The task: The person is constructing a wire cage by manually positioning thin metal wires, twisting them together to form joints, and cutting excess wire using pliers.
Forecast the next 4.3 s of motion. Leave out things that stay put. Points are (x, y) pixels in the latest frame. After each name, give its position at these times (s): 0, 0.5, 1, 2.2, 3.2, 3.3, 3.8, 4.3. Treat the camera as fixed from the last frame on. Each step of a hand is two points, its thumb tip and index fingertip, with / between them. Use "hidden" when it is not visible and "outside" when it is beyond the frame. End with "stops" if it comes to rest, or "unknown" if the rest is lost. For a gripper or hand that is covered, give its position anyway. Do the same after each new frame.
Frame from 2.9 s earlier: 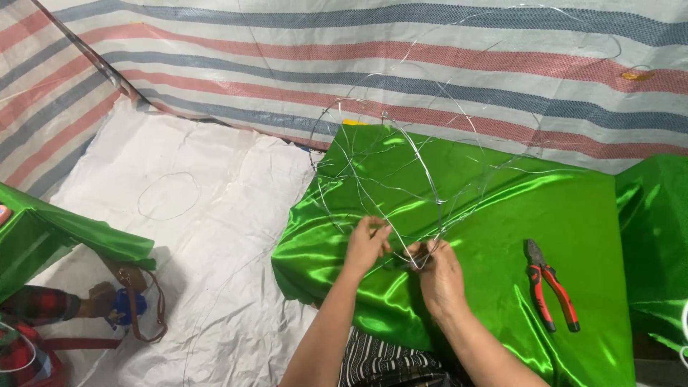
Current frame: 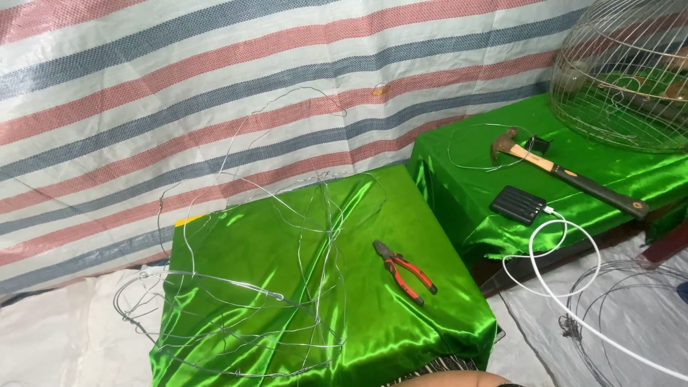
wire cage frame: (263, 269) (263, 269) (263, 269) (256, 244) (240, 255) (235, 254) (197, 261) (220, 276)

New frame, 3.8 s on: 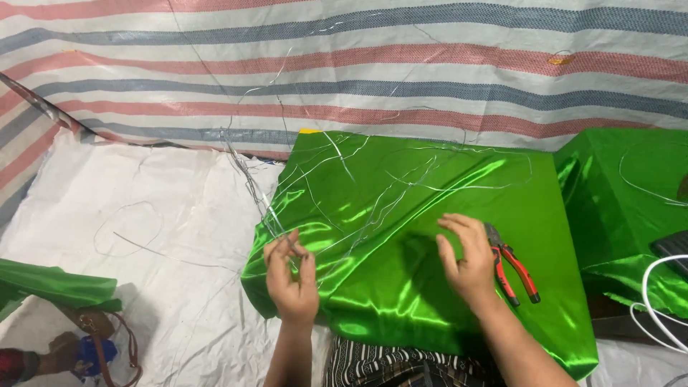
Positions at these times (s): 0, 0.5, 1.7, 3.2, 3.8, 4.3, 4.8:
wire cage frame: (328, 172) (334, 194) (304, 195) (305, 221) (296, 227) (294, 228) (273, 235)
left hand: (309, 255)/(302, 242) (334, 296)/(313, 280) (396, 290)/(391, 270) (384, 272)/(388, 267) (371, 259)/(371, 262) (376, 274)/(379, 278) (372, 266)/(376, 274)
right hand: (437, 239)/(439, 227) (386, 204)/(392, 183) (412, 212)/(397, 191) (422, 236)/(406, 224) (407, 276)/(398, 245) (415, 205)/(418, 181) (454, 231)/(440, 217)

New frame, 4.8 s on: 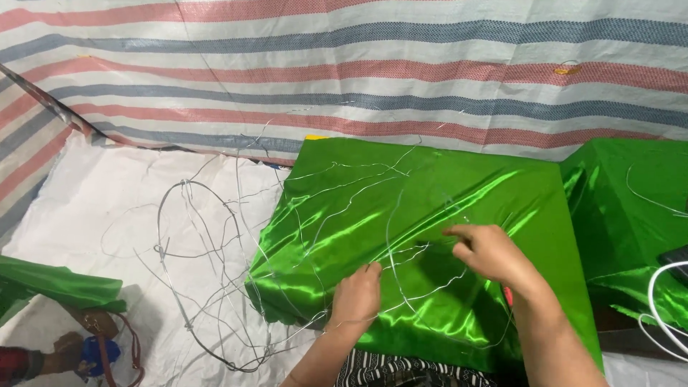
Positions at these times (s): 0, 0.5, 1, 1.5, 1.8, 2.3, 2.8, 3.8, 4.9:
wire cage frame: (279, 242) (282, 244) (300, 241) (290, 245) (290, 247) (282, 249) (285, 248) (300, 249) (292, 240)
left hand: (376, 275)/(380, 283) (387, 276)/(388, 275) (437, 331)/(441, 326) (411, 265)/(415, 262) (420, 270)/(415, 263) (416, 266)/(412, 266) (429, 282)/(421, 286) (444, 290)/(443, 273) (427, 276)/(434, 276)
right hand: (459, 243)/(445, 228) (479, 196)/(469, 184) (489, 168)/(493, 158) (484, 168)/(482, 167) (467, 176)/(463, 173) (465, 184)/(463, 181) (413, 185)/(414, 181) (415, 189)/(422, 178) (433, 216)/(416, 213)

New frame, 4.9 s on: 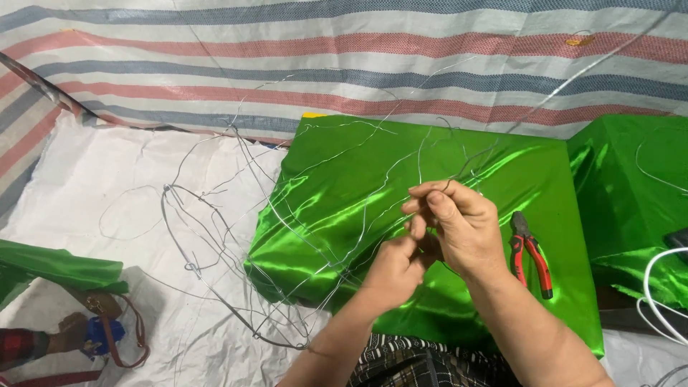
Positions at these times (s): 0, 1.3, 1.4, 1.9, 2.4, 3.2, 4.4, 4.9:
wire cage frame: (285, 220) (305, 217) (304, 217) (284, 220) (295, 212) (300, 215) (309, 202) (321, 201)
left hand: (425, 256)/(432, 255) (431, 242)/(433, 242) (429, 241)/(432, 241) (423, 236)/(428, 231) (430, 216)/(430, 209) (426, 191)/(428, 189) (413, 165)/(413, 166) (420, 192)/(415, 197)
right hand: (432, 194)/(414, 191) (396, 191)/(394, 210) (386, 212)/(390, 227) (500, 204)/(466, 220) (394, 190)/(380, 182) (430, 143)/(405, 133) (536, 283)/(509, 282) (539, 177)/(526, 168)

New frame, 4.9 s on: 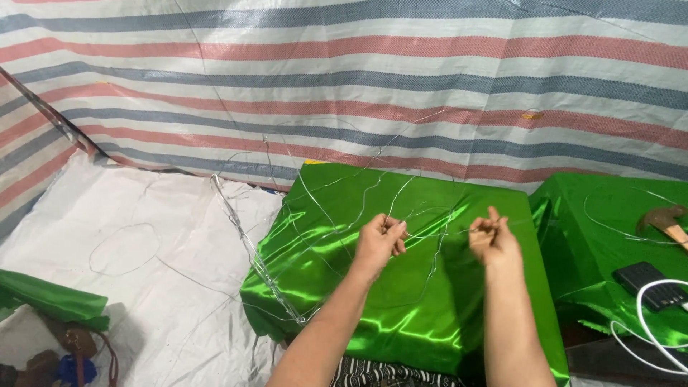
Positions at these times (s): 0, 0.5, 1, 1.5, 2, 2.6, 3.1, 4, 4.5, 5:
wire cage frame: (317, 231) (317, 239) (304, 239) (295, 241) (303, 244) (319, 239) (325, 234) (325, 232) (306, 231) (314, 226)
left hand: (403, 223)/(399, 227) (409, 251)/(413, 247) (402, 250)/(405, 251) (389, 234)/(394, 235) (410, 267)/(410, 269) (418, 262)/(413, 269) (407, 239)/(418, 247) (424, 264)/(428, 264) (404, 254)/(408, 256) (414, 230)/(421, 222)
right hand: (505, 218)/(494, 210) (514, 153)/(500, 149) (591, 173)/(579, 159) (490, 229)/(472, 225) (493, 149)/(474, 159) (491, 97)/(476, 112) (565, 127)/(541, 122) (597, 129)/(577, 142) (579, 142)/(570, 149) (405, 307)/(410, 268)

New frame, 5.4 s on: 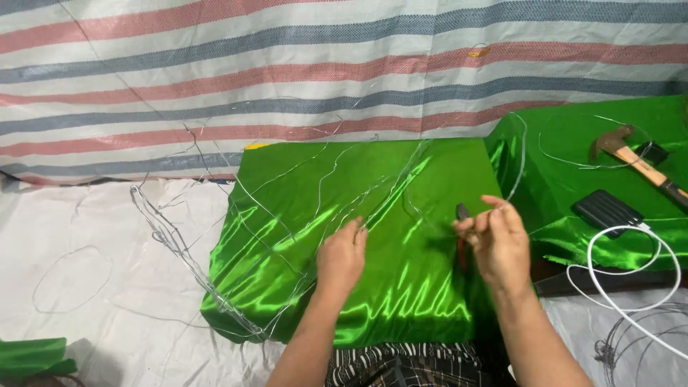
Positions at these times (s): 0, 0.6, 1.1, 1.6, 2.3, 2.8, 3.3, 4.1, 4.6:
wire cage frame: (253, 231) (231, 240) (227, 230) (232, 218) (238, 216) (231, 223) (234, 239) (258, 244) (264, 242)
twisted wire loop: (464, 177) (462, 173) (543, 121) (570, 131) (562, 140) stops
left hand: (363, 233)/(360, 223) (346, 240)/(350, 233) (348, 248)/(351, 242) (362, 261)/(362, 254) (369, 263)/(368, 256) (364, 257)/(364, 250) (357, 239)/(360, 235) (370, 247)/(370, 252) (369, 250)/(367, 253)
right hand: (494, 211)/(485, 202) (523, 202)/(512, 194) (579, 174)/(581, 161) (592, 159)/(593, 151) (581, 136)/(620, 119) (521, 163)/(547, 149) (375, 224)/(370, 227) (450, 260)/(471, 257) (489, 256)/(478, 250)

